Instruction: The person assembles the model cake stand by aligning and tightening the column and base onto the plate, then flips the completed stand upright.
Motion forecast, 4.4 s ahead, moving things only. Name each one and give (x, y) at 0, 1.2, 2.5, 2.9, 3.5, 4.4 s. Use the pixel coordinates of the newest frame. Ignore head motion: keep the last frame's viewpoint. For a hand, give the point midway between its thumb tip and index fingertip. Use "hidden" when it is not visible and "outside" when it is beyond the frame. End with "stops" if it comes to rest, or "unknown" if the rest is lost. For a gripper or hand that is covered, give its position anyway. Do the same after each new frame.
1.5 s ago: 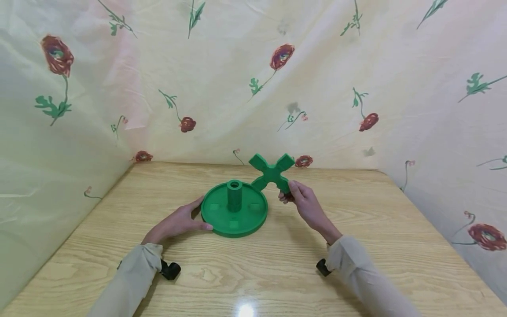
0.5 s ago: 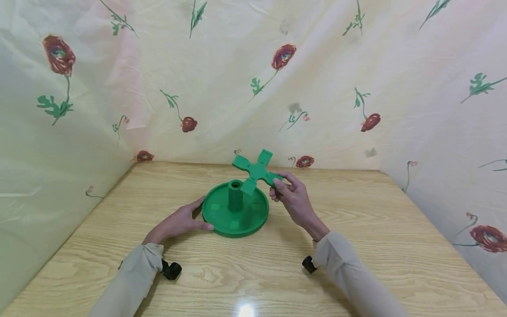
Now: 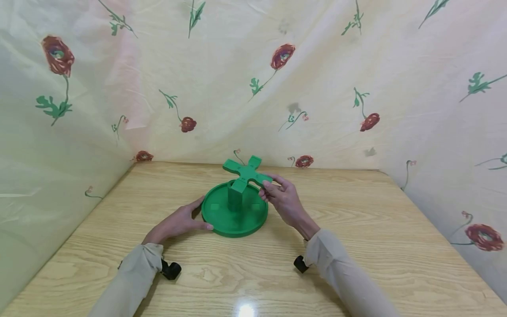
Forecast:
green cross-shaped base: (248, 173) (234, 181) stops
right hand: (270, 179) (256, 186) (258, 193) (256, 196) (253, 198) (263, 180)

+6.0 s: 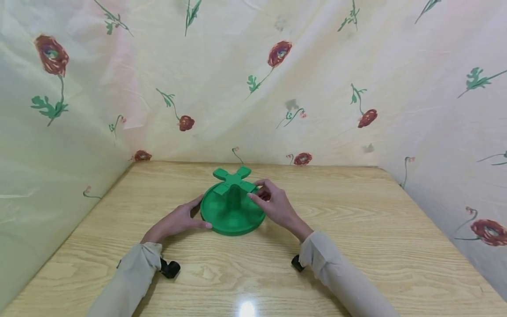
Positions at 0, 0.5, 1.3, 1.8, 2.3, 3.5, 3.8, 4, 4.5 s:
right hand: (259, 191) (255, 195) (261, 181) (259, 180) (261, 183) (252, 196) (249, 198) (252, 194) (260, 178)

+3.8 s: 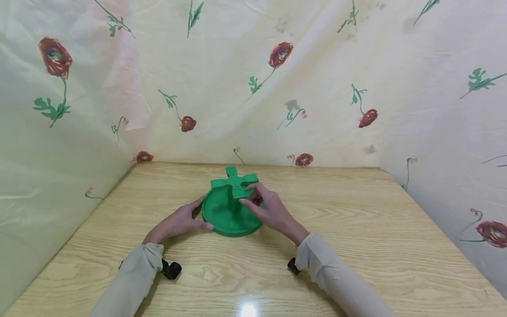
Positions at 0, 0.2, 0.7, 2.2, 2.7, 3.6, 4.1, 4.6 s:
right hand: (252, 197) (254, 193) (262, 177) (261, 183) (260, 188) (258, 191) (258, 191) (270, 187)

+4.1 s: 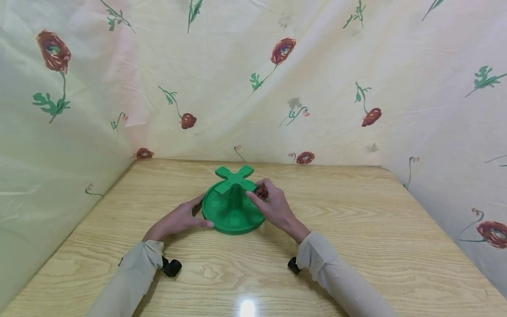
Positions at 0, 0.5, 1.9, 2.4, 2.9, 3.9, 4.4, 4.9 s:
green cross-shaped base: (235, 179) (235, 178) (235, 178) (235, 178) (238, 165) hidden hidden hidden
green round plate with column: (235, 207) (235, 207) (235, 207) (235, 207) (237, 200) (253, 188) (253, 195) (255, 195)
right hand: (259, 191) (271, 187) (270, 206) (270, 206) (272, 199) (296, 182) (295, 185) (297, 188)

